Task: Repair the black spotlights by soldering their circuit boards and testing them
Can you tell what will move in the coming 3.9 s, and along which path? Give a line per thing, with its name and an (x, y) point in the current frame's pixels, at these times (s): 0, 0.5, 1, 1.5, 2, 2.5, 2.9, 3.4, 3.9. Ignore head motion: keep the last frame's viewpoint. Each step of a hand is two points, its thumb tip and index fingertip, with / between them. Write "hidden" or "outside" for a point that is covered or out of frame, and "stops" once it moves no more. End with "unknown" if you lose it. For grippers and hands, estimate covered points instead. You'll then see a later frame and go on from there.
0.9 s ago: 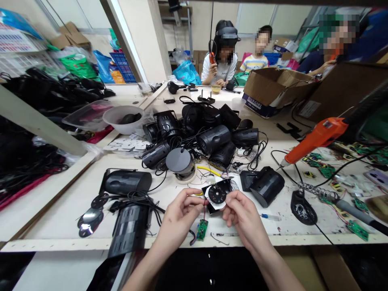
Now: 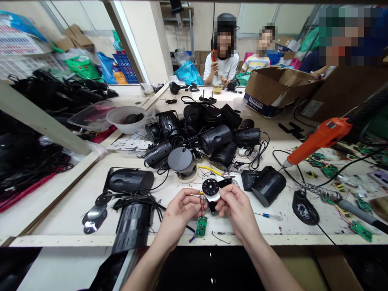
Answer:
green circuit board on black power cord: (201, 226) (198, 229) (198, 232) (199, 236) (198, 239) (199, 233) stops
left hand: (203, 203)/(199, 194) (203, 205)/(198, 195) (202, 203)/(197, 194) (206, 204)/(199, 198) (206, 200)/(202, 210) (208, 203)/(204, 205) (211, 203)/(205, 203) (210, 209)/(205, 201) (209, 214)/(206, 201)
right hand: (218, 189)/(221, 196) (215, 188)/(218, 194) (217, 190)/(220, 196) (220, 194)/(222, 201) (218, 195)/(221, 201) (220, 188)/(219, 195) (218, 189)/(216, 189) (219, 190)/(216, 187) (219, 191)/(216, 184)

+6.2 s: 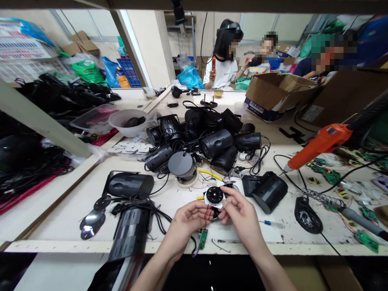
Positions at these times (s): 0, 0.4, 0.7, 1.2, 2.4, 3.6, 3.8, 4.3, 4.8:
open black spotlight assembly with round disc: (215, 199) (214, 198) (214, 197) (216, 196) (217, 200) (213, 199) (212, 198) (225, 204) (225, 204)
green circuit board on black power cord: (202, 238) (203, 238) (209, 238) (205, 236) (207, 240) (208, 241) (207, 241) (205, 249) (206, 247)
left hand: (209, 222)/(209, 209) (205, 218)/(204, 205) (210, 245)/(205, 212) (208, 244)/(206, 213) (202, 216)/(198, 207) (210, 212)/(201, 204) (210, 211)/(201, 204) (215, 218)/(207, 211) (213, 218)/(216, 202)
right hand: (221, 197)/(219, 188) (220, 196)/(219, 187) (221, 194)/(219, 185) (225, 192)/(224, 184) (224, 198)/(223, 189) (219, 198)/(217, 189) (219, 198)/(217, 189) (268, 222)/(267, 218) (357, 224)/(379, 216)

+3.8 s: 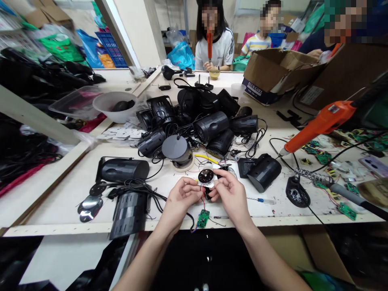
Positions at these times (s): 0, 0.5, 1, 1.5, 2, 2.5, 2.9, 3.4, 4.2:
open black spotlight assembly with round disc: (208, 180) (220, 185) (220, 185) (223, 184) stops
soldering iron with grey grip: (342, 192) (342, 192) (342, 192) (307, 214) (269, 238) (245, 224) stops
left hand: (205, 192)/(196, 186) (210, 198)/(203, 192) (209, 198)/(212, 184) (212, 199)/(212, 182) (217, 198)/(215, 184) stops
right hand: (214, 180)/(212, 171) (261, 199)/(260, 196) (342, 198)/(363, 190) unknown

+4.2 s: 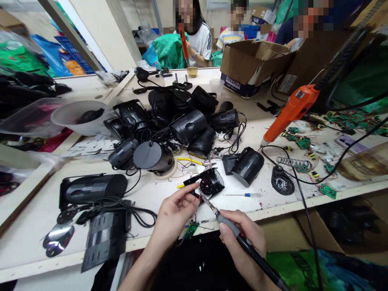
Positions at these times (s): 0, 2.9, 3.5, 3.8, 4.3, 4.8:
green circuit board on black power cord: (190, 230) (182, 191) stops
green circuit board with red and black leads: hidden (122, 197) (199, 253) hidden hidden hidden
soldering iron with grey grip: (228, 225) hidden (237, 205) (233, 205) (250, 212) (245, 214)
left hand: (202, 201)/(199, 185) (120, 186)/(127, 183) (207, 232)/(207, 244) (207, 223)/(210, 228) (203, 197)/(201, 204) (203, 197)/(201, 207)

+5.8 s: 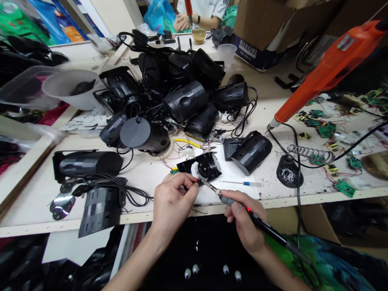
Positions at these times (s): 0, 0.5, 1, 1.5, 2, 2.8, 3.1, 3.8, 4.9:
soldering iron with grey grip: (231, 202) (230, 201) (229, 202) (228, 205) (232, 208) (236, 209) (239, 209) (248, 210) (234, 204)
left hand: (195, 183)/(193, 194) (194, 183)/(193, 193) (194, 183)/(193, 193) (194, 184)/(193, 194) (194, 183)/(193, 194) (185, 182)/(193, 179) (192, 178)/(191, 180) (197, 180)/(200, 184) (192, 178)/(197, 182)
right hand: (232, 202)/(221, 194) (231, 201)/(220, 193) (230, 203)/(219, 195) (226, 207)/(217, 197) (233, 211)/(222, 201) (238, 214)/(224, 203) unknown

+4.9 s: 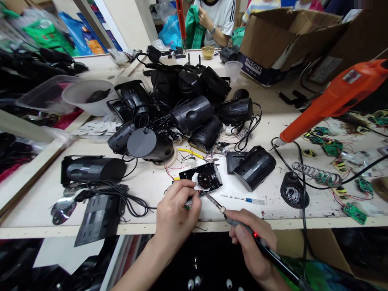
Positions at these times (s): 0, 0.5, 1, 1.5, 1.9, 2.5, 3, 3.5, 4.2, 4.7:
green circuit board with red and black leads: (187, 205) hidden hidden hidden (188, 204) (181, 210) (184, 217) (189, 230) (202, 221) hidden
soldering iron with grey grip: (236, 223) (230, 220) (229, 219) (241, 223) (243, 226) (246, 232) (240, 255) (222, 244) (220, 217) hidden
black spotlight with flat round end: (149, 145) (149, 145) (149, 145) (149, 145) (149, 145) (149, 145) (149, 145) (149, 145) (149, 145) (148, 125)
left hand: (194, 191)/(198, 196) (194, 192)/(198, 197) (194, 192)/(198, 198) (193, 192)/(198, 198) (194, 191)/(199, 196) (175, 216)/(173, 212) (183, 214)/(178, 211) (190, 229)/(188, 219) (142, 173)/(128, 156) (156, 131)/(140, 108)
right hand: (236, 226)/(225, 216) (230, 223)/(219, 212) (229, 223)/(218, 213) (245, 230)/(231, 219) (247, 229)/(235, 218) (250, 231)/(238, 220) (231, 256)/(226, 238) (213, 250)/(204, 243) (212, 220)/(206, 217) unknown

